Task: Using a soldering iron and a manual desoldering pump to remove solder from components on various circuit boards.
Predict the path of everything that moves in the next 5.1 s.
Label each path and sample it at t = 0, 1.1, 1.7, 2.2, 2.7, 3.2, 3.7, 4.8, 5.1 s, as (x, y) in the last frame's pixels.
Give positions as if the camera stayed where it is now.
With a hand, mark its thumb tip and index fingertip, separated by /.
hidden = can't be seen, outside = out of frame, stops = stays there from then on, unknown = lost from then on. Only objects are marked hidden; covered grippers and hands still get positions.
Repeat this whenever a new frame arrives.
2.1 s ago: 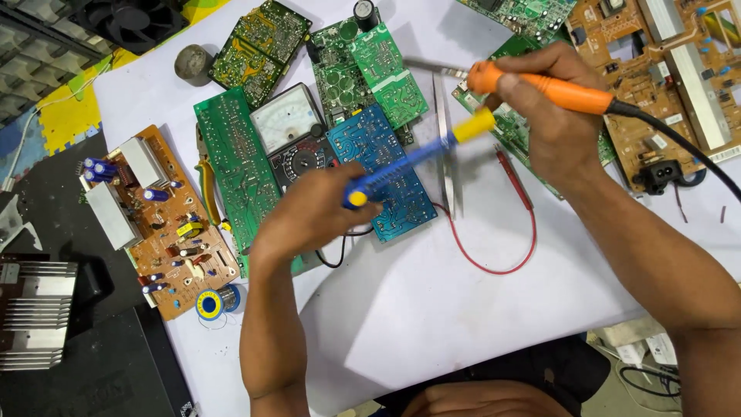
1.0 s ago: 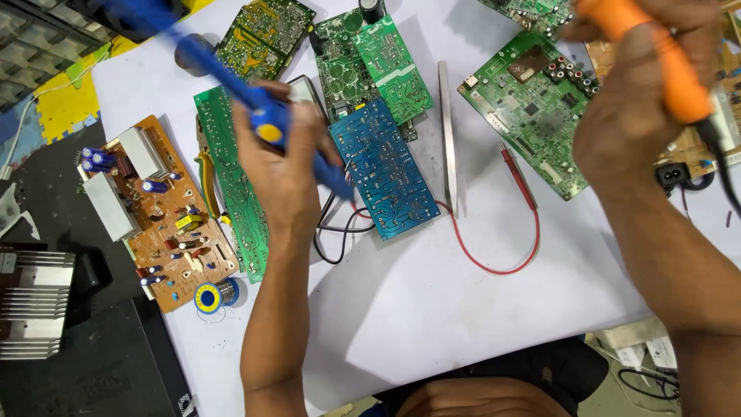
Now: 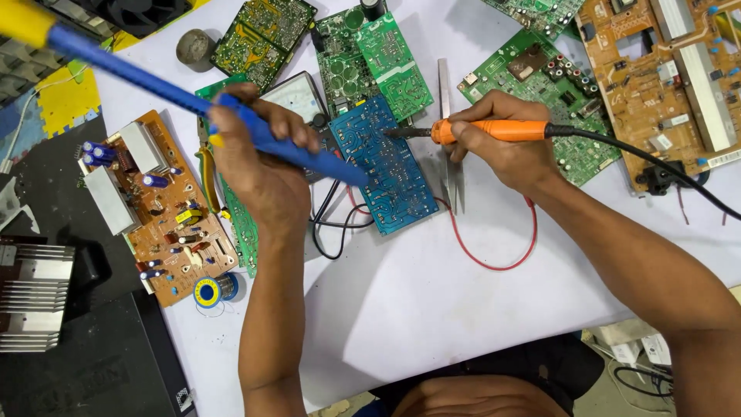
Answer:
orange soldering iron: (480, 131) (589, 38) (514, 97) (465, 136) (468, 138) (651, 19) (464, 136) (469, 137) (631, 21)
blue and yellow desoldering pump: (232, 116) (410, 212) (378, 201) (248, 87) (244, 82) (382, 182) (424, 216) (244, 79) (375, 188)
left hand: (213, 112)/(252, 88) (424, 232)/(411, 206) (394, 222)/(386, 201) (213, 93)/(271, 68) (241, 92)/(257, 64) (406, 195)/(388, 169) (422, 234)/(423, 212) (249, 91)/(258, 64) (406, 204)/(383, 188)
right hand: (452, 130)/(451, 120) (630, 33)/(587, 10) (487, 91)/(491, 82) (444, 136)/(444, 123) (446, 139)/(446, 128) (684, 21)/outside (462, 162)/(451, 119) (444, 145)/(444, 123) (665, 38)/outside

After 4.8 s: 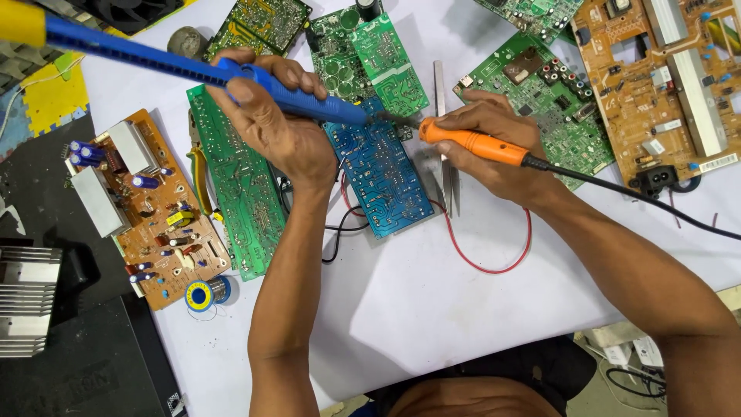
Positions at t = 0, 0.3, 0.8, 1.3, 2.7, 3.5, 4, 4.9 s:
orange soldering iron: (465, 139) (630, 24) (467, 133) (457, 137) (506, 91) (446, 158) (607, 39) (498, 111)
blue and yellow desoldering pump: (235, 79) (371, 190) (421, 215) (200, 93) (383, 215) (212, 115) (257, 142) (280, 114)
left hand: (241, 91)/(250, 63) (402, 206)/(378, 190) (428, 232)/(425, 212) (174, 107)/(214, 67) (384, 237)/(391, 212) (198, 125)/(222, 95) (314, 137)/(279, 126) (327, 108)/(307, 102)
right hand: (440, 146)/(441, 124) (665, 42)/(651, 0) (480, 149)/(452, 119) (437, 139)/(437, 128) (497, 89)/(486, 74) (427, 162)/(424, 147) (621, 44)/(620, 15) (474, 106)/(474, 98)

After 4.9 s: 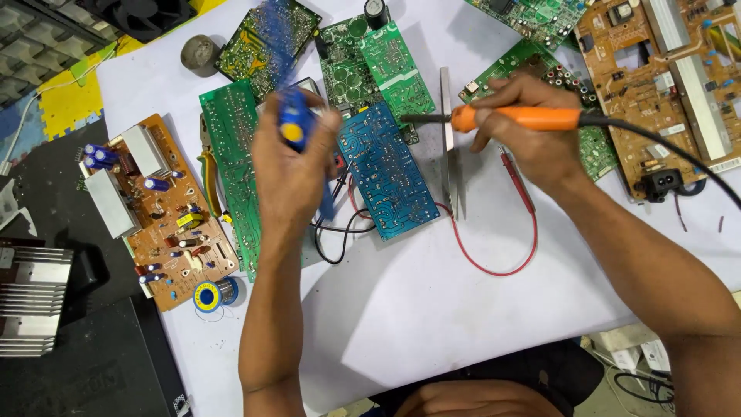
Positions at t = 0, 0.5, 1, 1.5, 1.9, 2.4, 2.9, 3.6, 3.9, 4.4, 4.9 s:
orange soldering iron: (504, 117) (486, 137) (627, 44) (466, 151) (480, 136) (482, 138) (674, 32) (504, 107) (431, 152) (436, 151) (638, 30)
blue and yellow desoldering pump: (293, 118) (266, 98) (333, 159) (427, 222) (236, 101) (272, 77) (356, 167) (343, 188) (184, 113) (210, 111) (368, 179)
left hand: (339, 112)/(319, 107) (271, 105)/(274, 79) (374, 167)/(349, 148) (430, 240)/(439, 216) (250, 99)/(263, 83) (278, 88)/(282, 54) (392, 176)/(365, 153) (371, 207)/(359, 184) (153, 119)/(183, 85) (197, 114)/(221, 92) (396, 193)/(372, 174)
right hand: (480, 112)/(480, 105) (465, 134)/(465, 126) (649, 53)/(641, 24) (471, 170)/(458, 132) (458, 134)/(458, 122) (462, 136)/(463, 127) (704, 48)/(680, 10) (481, 111)/(485, 92) (411, 162)/(411, 141) (417, 161)/(417, 139) (661, 48)/(655, 9)

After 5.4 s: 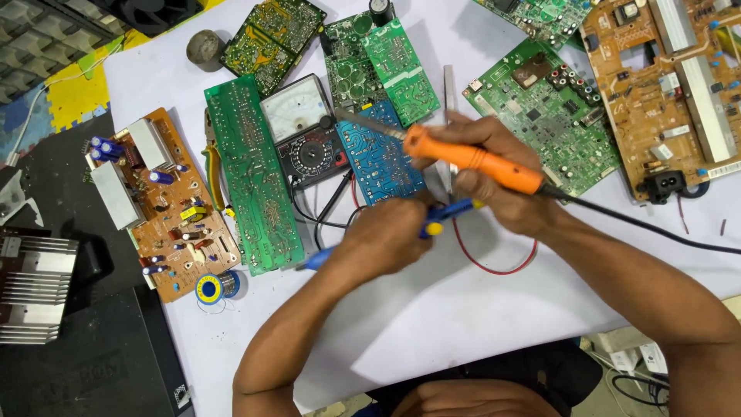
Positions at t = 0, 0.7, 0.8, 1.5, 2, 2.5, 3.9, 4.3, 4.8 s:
orange soldering iron: (457, 154) (442, 145) (441, 144) (509, 110) (532, 94) (484, 139) (444, 172) (504, 117) (459, 166)
blue and yellow desoldering pump: (426, 218) (207, 92) (215, 92) (426, 218) (365, 200) (269, 118) (448, 230) (338, 178) (235, 114)
left hand: (423, 239)/(425, 222) (190, 100)/(218, 71) (205, 99)/(224, 72) (436, 236)/(427, 216) (375, 216)/(369, 194) (269, 108)/(299, 103) (451, 247)/(442, 222) (371, 197)/(355, 180) (235, 123)/(246, 95)
right hand: (459, 180)/(445, 143) (425, 153)/(418, 134) (426, 152)/(419, 134) (517, 127)/(492, 92) (522, 108)/(529, 69) (461, 138)/(459, 123) (452, 201)/(433, 158) (476, 112)/(478, 102) (438, 169)/(438, 152)

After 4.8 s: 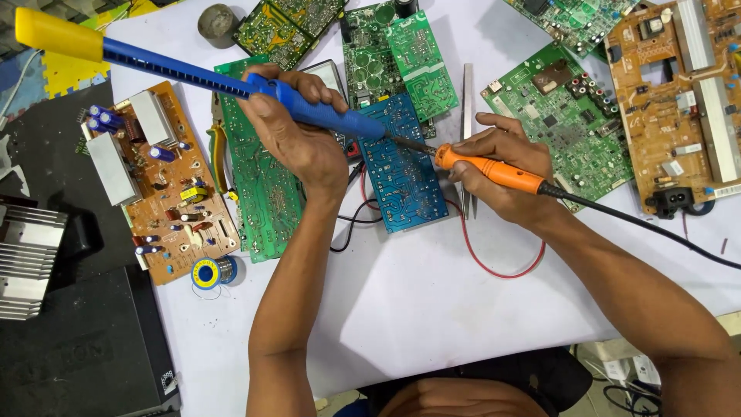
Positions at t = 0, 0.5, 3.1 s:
orange soldering iron: (479, 166) (530, 117) hidden
blue and yellow desoldering pump: (262, 91) (300, 112) (484, 256)
left hand: (262, 100)/(273, 73) (349, 109)/(321, 101) (473, 270)/(480, 241)
right hand: (458, 167)/(459, 150) (530, 130)/(529, 96) outside

